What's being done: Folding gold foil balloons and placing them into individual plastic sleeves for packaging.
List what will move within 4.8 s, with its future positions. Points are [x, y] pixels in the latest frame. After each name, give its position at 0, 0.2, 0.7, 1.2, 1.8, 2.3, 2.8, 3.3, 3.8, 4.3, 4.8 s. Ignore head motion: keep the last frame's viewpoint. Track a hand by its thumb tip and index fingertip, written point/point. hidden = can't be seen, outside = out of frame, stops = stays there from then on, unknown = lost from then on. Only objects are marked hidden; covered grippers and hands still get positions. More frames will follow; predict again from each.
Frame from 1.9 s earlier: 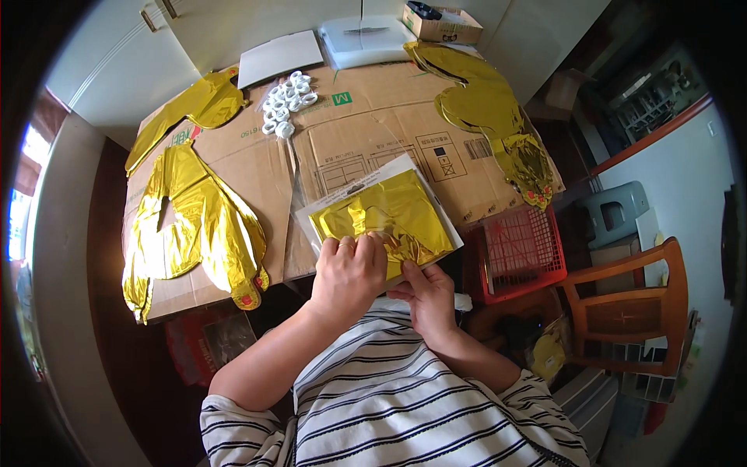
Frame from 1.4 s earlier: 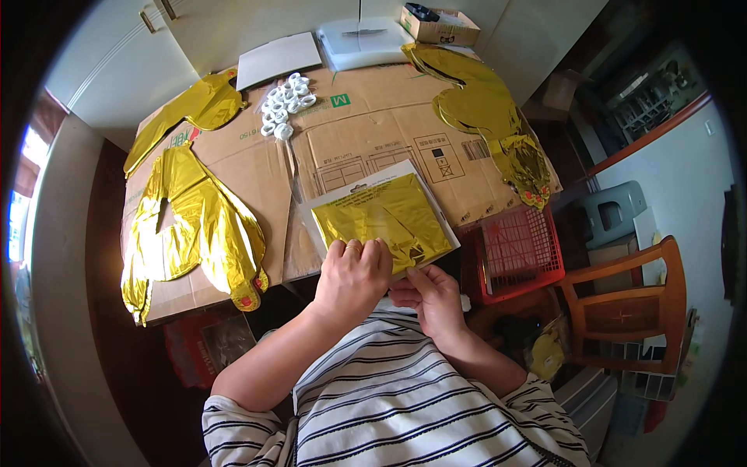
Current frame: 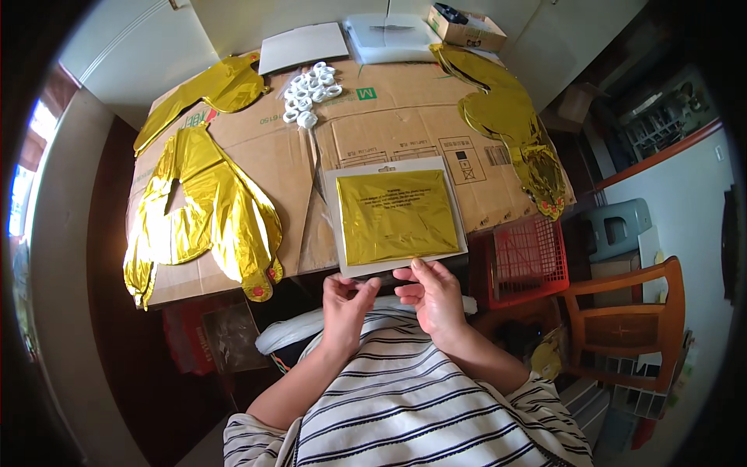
clear plastic sleeve with folded gold balloon and white card: [396, 215] [394, 217] [388, 217] [388, 221] [386, 221] [403, 229] [400, 222] [396, 221] [389, 220] [381, 217] [382, 221]
left hand: [378, 279]/[355, 279] [384, 278]/[387, 271] [388, 277]/[395, 266] [387, 277]/[391, 263] [389, 278]/[395, 263] [329, 221]/[330, 223] [378, 171]/[371, 176] [372, 170]/[364, 177] [345, 126]/[332, 119] [393, 289]/[398, 278] [389, 283]/[396, 271]
right hand: [418, 257]/[409, 264] [418, 259]/[409, 266] [416, 257]/[407, 265] [411, 266]/[402, 273] [411, 264]/[403, 271] [435, 266]/[428, 274] [434, 264]/[427, 269] [432, 262]/[424, 268] [426, 257]/[420, 263] [413, 258]/[404, 265] [410, 266]/[401, 270]

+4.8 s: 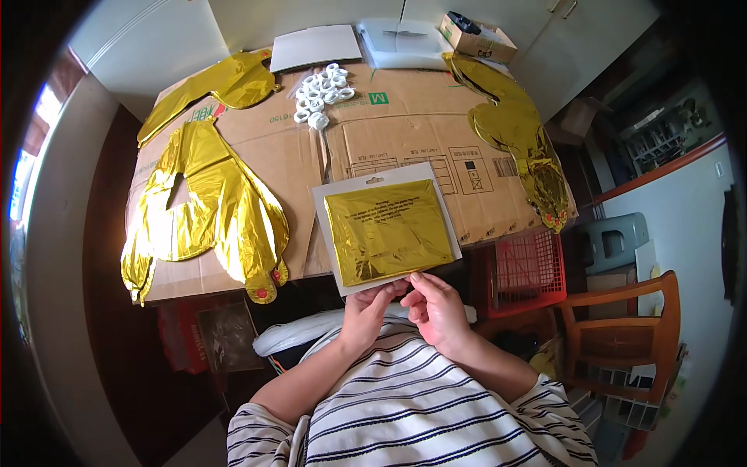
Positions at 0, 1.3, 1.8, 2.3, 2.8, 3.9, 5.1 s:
clear plastic sleeve with folded gold balloon and white card: [389, 228] [382, 231] [399, 208] [398, 210] [395, 211] [399, 210] [396, 204]
left hand: [393, 290]/[401, 278] [371, 349]/[357, 336] [372, 273]/[377, 230] [390, 283]/[390, 219] [379, 281]/[391, 228] [380, 269]/[380, 262] [379, 266]/[385, 254]
right hand: [416, 273]/[406, 277] [418, 266]/[408, 275] [431, 248]/[416, 262] [439, 264]/[444, 221] [434, 270]/[428, 233] [418, 293]/[411, 278] [387, 289]/[388, 254]

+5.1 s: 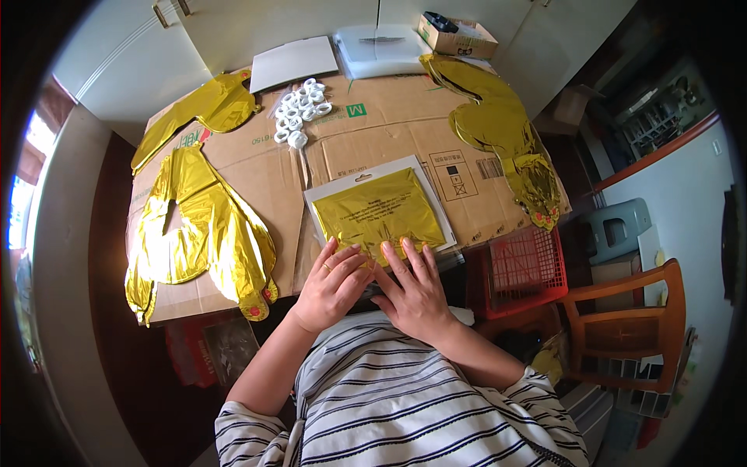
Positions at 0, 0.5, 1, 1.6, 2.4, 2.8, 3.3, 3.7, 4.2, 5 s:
left hand: [366, 278]/[369, 267] [368, 283]/[367, 274] [352, 285]/[344, 278] [342, 290]/[337, 283] [370, 248]/[336, 190] [370, 248]/[337, 192] [357, 260]/[339, 200] [380, 272]/[386, 210] [376, 271]/[381, 211] [428, 282]/[433, 271]
right hand: [376, 300]/[374, 266] [430, 277]/[431, 261] [435, 262]/[427, 248] [429, 286]/[432, 252] [418, 173]/[412, 157] [416, 186]/[410, 165] [437, 250]/[436, 219] [411, 282]/[407, 272] [412, 289]/[407, 278] [449, 265]/[437, 270]

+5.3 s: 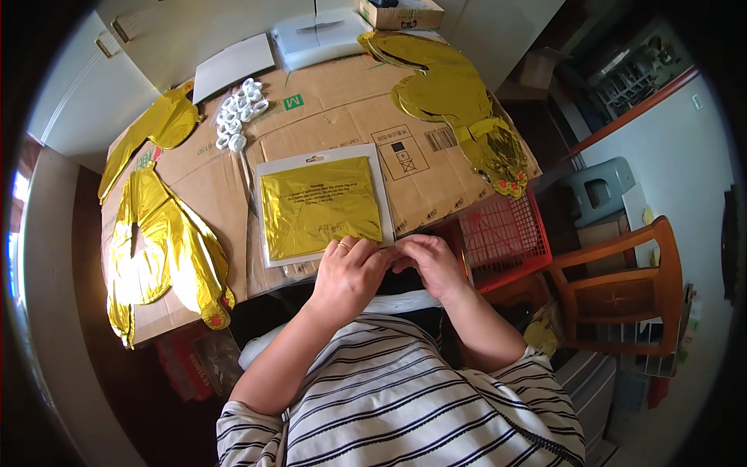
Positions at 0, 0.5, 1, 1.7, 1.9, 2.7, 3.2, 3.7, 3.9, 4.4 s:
clear plastic sleeve with folded gold balloon and white card: [322, 204] [324, 207] [325, 208] [324, 207] [324, 206] [333, 208] [336, 207] [339, 207] [333, 211] [333, 211]
left hand: [384, 265]/[388, 254] [384, 273]/[387, 264] [386, 272]/[391, 265] [382, 275]/[386, 269] [376, 282]/[378, 274] [139, 336]/[135, 334] [185, 393]/[182, 392] [183, 390]/[183, 391] [179, 379]/[178, 384] [172, 380]/[174, 377]
right hand: [402, 241]/[388, 248] [396, 255]/[389, 263] [396, 252]/[390, 264] [394, 252]/[389, 262] [398, 247]/[394, 256] [410, 242]/[407, 251] [419, 238]/[414, 246] [431, 228]/[425, 234] [428, 211]/[424, 218] [387, 182]/[381, 166]

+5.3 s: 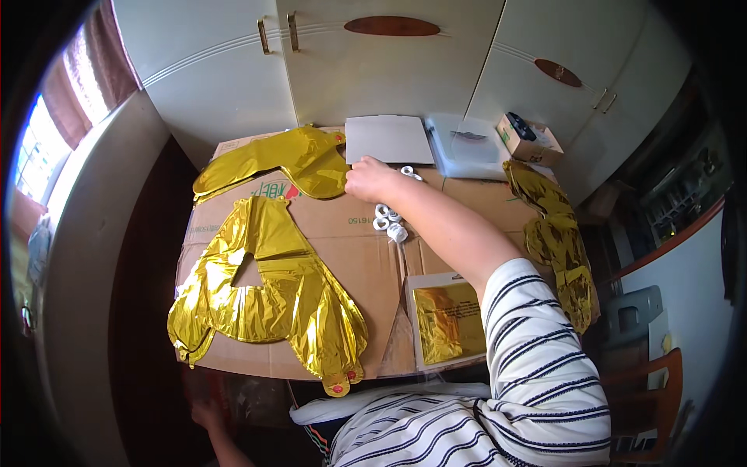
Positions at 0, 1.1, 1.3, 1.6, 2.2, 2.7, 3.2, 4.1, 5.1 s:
clear plastic sleeve with folded gold balloon and white card: [449, 321] [454, 308] [451, 306] [453, 306] [452, 306] [452, 306] [457, 308] [456, 317] [452, 315]
thin white plastic straw: hidden [517, 364] [508, 368] [510, 364] [506, 324] [506, 309] [510, 316] hidden hidden
left hand: [211, 402]/[206, 402] [475, 362]/[484, 348] [472, 352]/[477, 347] [474, 350]/[481, 346] [474, 350]/[479, 347] [476, 352]/[479, 348] [470, 363]/[479, 355] [417, 370]/[417, 368] [416, 362]/[407, 367]
right hand: [361, 190]/[360, 192] [527, 378]/[534, 378] [517, 380]/[525, 381] [516, 377]/[523, 378] [506, 351]/[512, 339] [513, 343]/[513, 331] [512, 355]/[514, 341] [509, 357]/[514, 351] [506, 344]/[522, 347]

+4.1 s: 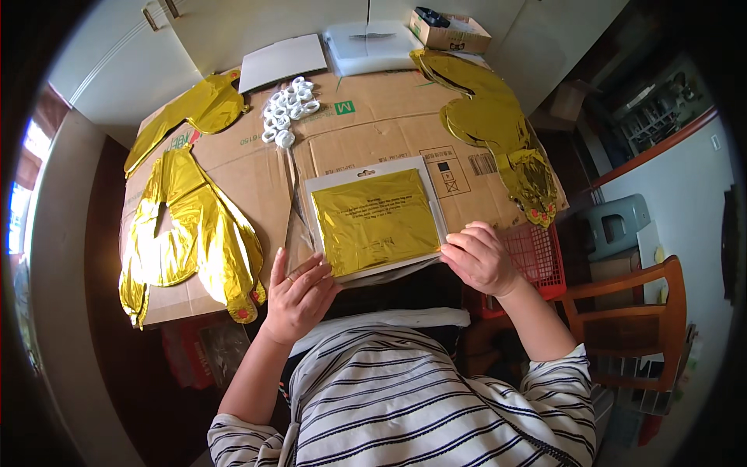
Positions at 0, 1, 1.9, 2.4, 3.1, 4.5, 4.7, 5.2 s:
clear plastic sleeve with folded gold balloon and white card: [376, 219] [373, 218] [372, 214] [374, 212] [401, 246] [374, 203] [378, 218] [390, 231]
left hand: [333, 286]/[330, 282] [328, 275]/[321, 283] [377, 262]/[349, 209] [355, 223]/[324, 173] [317, 290]/[302, 274] [292, 209]/[303, 194] [308, 229]/[319, 215] [316, 239]/[324, 215]
right hand: [446, 258]/[447, 248] [442, 244]/[466, 246] [397, 228]/[411, 182] [453, 242]/[458, 249] [448, 275]/[444, 261] [443, 138]/[433, 140] [445, 150]/[436, 154] [462, 170]/[450, 173]

